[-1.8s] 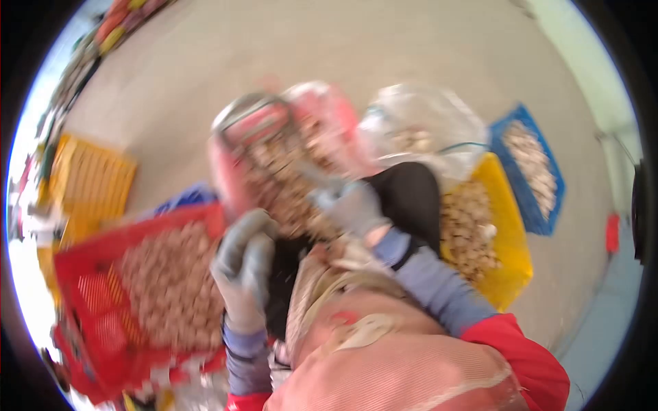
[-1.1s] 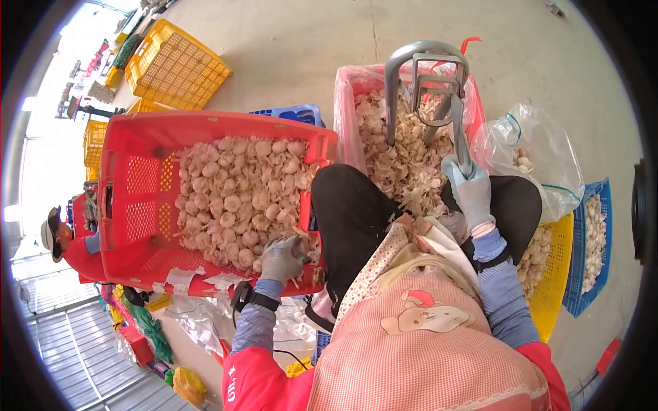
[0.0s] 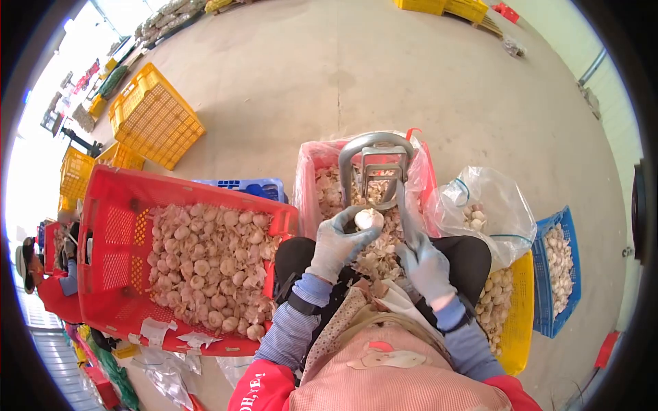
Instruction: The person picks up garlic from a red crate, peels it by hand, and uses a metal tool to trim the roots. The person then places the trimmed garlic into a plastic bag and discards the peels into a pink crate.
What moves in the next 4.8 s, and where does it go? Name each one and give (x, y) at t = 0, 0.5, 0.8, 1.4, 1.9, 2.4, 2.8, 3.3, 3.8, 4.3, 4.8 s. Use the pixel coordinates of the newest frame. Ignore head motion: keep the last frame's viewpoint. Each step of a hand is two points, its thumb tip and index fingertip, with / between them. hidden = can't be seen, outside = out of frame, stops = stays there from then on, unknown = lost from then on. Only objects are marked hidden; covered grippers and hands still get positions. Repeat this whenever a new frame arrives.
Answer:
garlic bulb: (368, 220) (383, 254) (368, 251) (380, 222) (379, 220) (394, 261) (407, 273) (397, 274) (276, 219) (288, 251) (299, 277)
left hand: (379, 227)/(367, 212) (371, 262)/(366, 255) (376, 268)/(363, 230) (386, 232)/(383, 212) (384, 232)/(380, 213) (390, 262)/(394, 258) (358, 269)/(351, 251) (401, 284)/(398, 257) (286, 238)/(262, 213) (237, 292)/(229, 280) (251, 275)/(234, 272)
right hand: (400, 247)/(414, 238) (392, 257)/(380, 248) (412, 249)/(417, 230) (414, 257)/(410, 256) (395, 237)/(407, 229) (418, 270)/(419, 242) (421, 257)/(402, 267) (382, 304)/(386, 301) (379, 302)/(383, 282) (370, 293)/(370, 280) (369, 295)/(368, 285)

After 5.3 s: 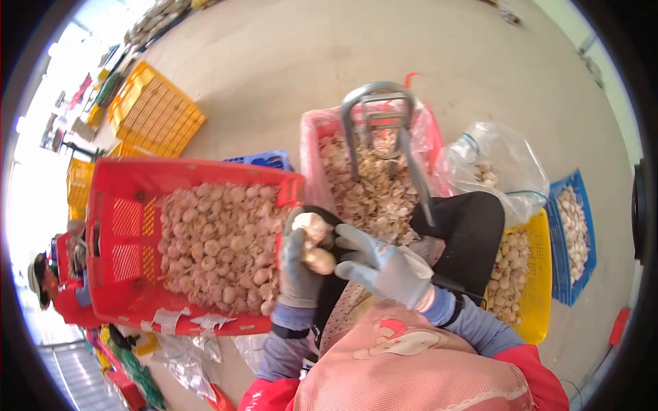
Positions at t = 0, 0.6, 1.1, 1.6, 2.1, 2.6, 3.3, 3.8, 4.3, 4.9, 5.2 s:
garlic bulb: (309, 227) (373, 224) (386, 225) (377, 179) (385, 175) (404, 212) (383, 241) (380, 193) (370, 201) (400, 233) (408, 238)
left hand: (296, 232)/(304, 209) (361, 213)/(375, 204) (373, 233)/(382, 210) (382, 191)/(368, 166) (396, 183)/(373, 167) (399, 220)/(396, 212) (375, 234)/(383, 221) (395, 197)/(361, 166) (376, 198)/(374, 187) (395, 237)/(389, 220) (380, 227)/(387, 223)
right hand: (343, 268)/(343, 231) (540, 268)/(550, 251) (404, 212)/(401, 207) (419, 206)/(419, 208) (421, 212)/(427, 201) (403, 229)/(410, 196) (425, 233)/(428, 218) (439, 192)/(429, 182) (420, 211)/(426, 189) (398, 245)/(401, 216) (408, 250)/(402, 219)

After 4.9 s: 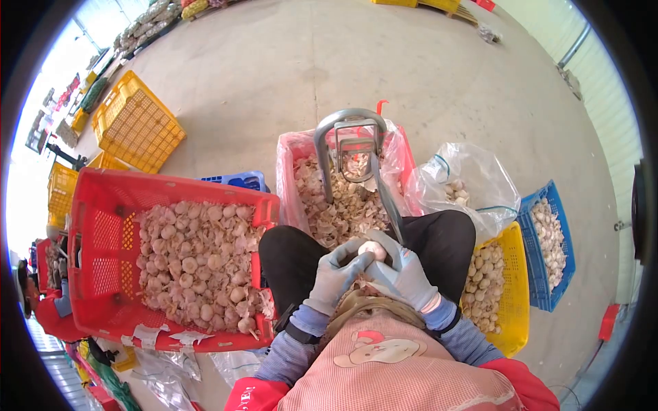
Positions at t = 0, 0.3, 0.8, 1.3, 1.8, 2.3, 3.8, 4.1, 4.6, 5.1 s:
garlic bulb: (371, 252) (378, 257) (359, 255) (375, 255) (478, 177) hidden hidden hidden hidden hidden
garlic bulb: hidden hidden hidden hidden hidden hidden hidden hidden (202, 244) (371, 246)
garlic bulb: hidden hidden hidden hidden hidden hidden hidden hidden (183, 257) (340, 274)
left hand: (366, 256)/(360, 240) (351, 247)/(358, 242) (356, 265)/(352, 244) (366, 266)/(364, 245) (314, 253)/(315, 239) (206, 257)/(202, 253) (202, 246)/(199, 241) (200, 270)/(182, 260) (168, 262)/(191, 237) (317, 263)/(352, 244)
right hand: (369, 263)/(372, 236) (378, 267)/(372, 239) (386, 266)/(390, 238) (382, 264)/(379, 246) (486, 185)/(492, 177) (406, 216)/(402, 207) (502, 260)/(511, 245) (497, 252)/(501, 241) (384, 246)/(380, 227) (368, 250)/(363, 234)

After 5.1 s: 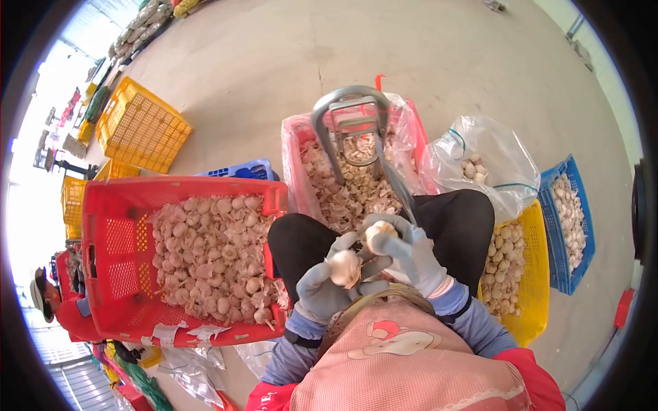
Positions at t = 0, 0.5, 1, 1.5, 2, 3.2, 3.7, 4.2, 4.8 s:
metal garlic cutter with lever: (377, 152) (377, 152) (374, 130) (376, 142) (380, 158) (380, 158) (380, 158) (375, 145) (379, 142)
garlic bulb: (379, 235) (362, 234) (363, 185) (362, 183) (366, 237) (385, 264) (383, 264) (359, 212) (352, 180)
garlic bulb: (345, 268) (350, 232) (353, 203) hidden hidden hidden hidden (361, 248) hidden
left hand: (320, 258)/(358, 235) (377, 249)/(364, 216) (375, 197)/(363, 175) (373, 186)/(366, 174) (378, 251)/(374, 223) (389, 281)/(386, 257) (387, 275)/(379, 247) (371, 218)/(368, 208) (368, 185)/(359, 183)
right hand: (376, 241)/(372, 221) (395, 222)/(395, 199) (408, 209)/(401, 204) (403, 216)/(405, 196) (392, 249)/(392, 212) (392, 260)/(389, 242) (391, 252)/(389, 240) (389, 205)/(404, 193) (391, 203)/(404, 195)

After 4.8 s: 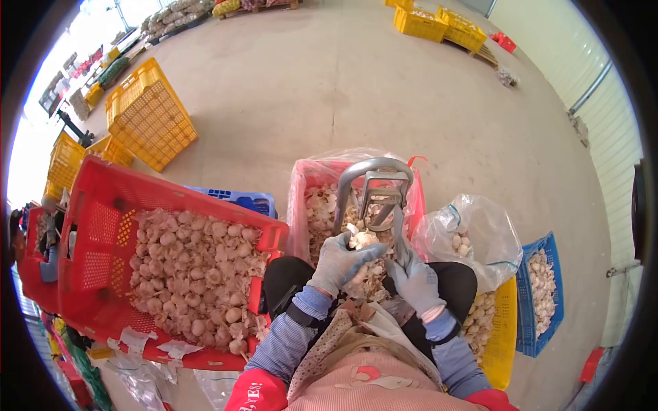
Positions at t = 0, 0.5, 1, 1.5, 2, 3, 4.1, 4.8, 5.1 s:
garlic bulb: (363, 240) (369, 240) (372, 290) (388, 302) (396, 309) (379, 299) (401, 302) hidden hidden
garlic bulb: hidden hidden hidden hidden (356, 298) hidden hidden (350, 296) (370, 294)
left hand: (379, 248)/(367, 244) (382, 252)/(361, 241) (376, 311)/(379, 275) (371, 309)/(377, 292) (374, 302)/(372, 300) (383, 315)/(375, 298) (371, 299)/(370, 291) (337, 272)/(353, 266) (365, 300)/(371, 275)
right hand: (392, 266)/(403, 260) (410, 285)/(419, 265) (389, 284)/(385, 268) (410, 296)/(387, 289) (384, 323)/(403, 286) (396, 296)/(387, 295) (413, 288)/(390, 306) (398, 308)/(401, 286) (380, 300)/(367, 293)

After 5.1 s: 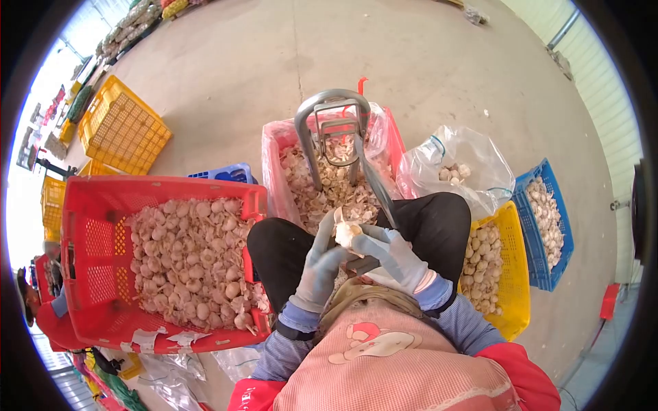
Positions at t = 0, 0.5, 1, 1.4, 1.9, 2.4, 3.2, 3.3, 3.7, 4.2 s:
metal garlic cutter with lever: (357, 146) (357, 150) (358, 137) (358, 139) (358, 148) (358, 145) (358, 145) (358, 145) (356, 133) (361, 145)
garlic bulb: (347, 233) (333, 203) (343, 183) (344, 183) (342, 181) (376, 215) (349, 239) (349, 233) (340, 195) (340, 191)
left hand: (342, 239)/(346, 213) (328, 219)/(324, 186) (339, 191)/(344, 172) (340, 189)/(343, 175) (327, 183)/(342, 175) (355, 228)/(352, 225) (353, 237)/(346, 222) (349, 232)/(342, 217) (346, 204)/(332, 182) (344, 199)/(336, 180)
right hand: (358, 237)/(346, 233) (372, 202)/(382, 195) (380, 214)/(382, 211) (382, 216)/(385, 211) (369, 201)/(379, 182) (373, 212)/(369, 203) (354, 242)/(349, 232) (361, 235)/(357, 221) (405, 166)/(377, 185) (374, 194)/(382, 170)

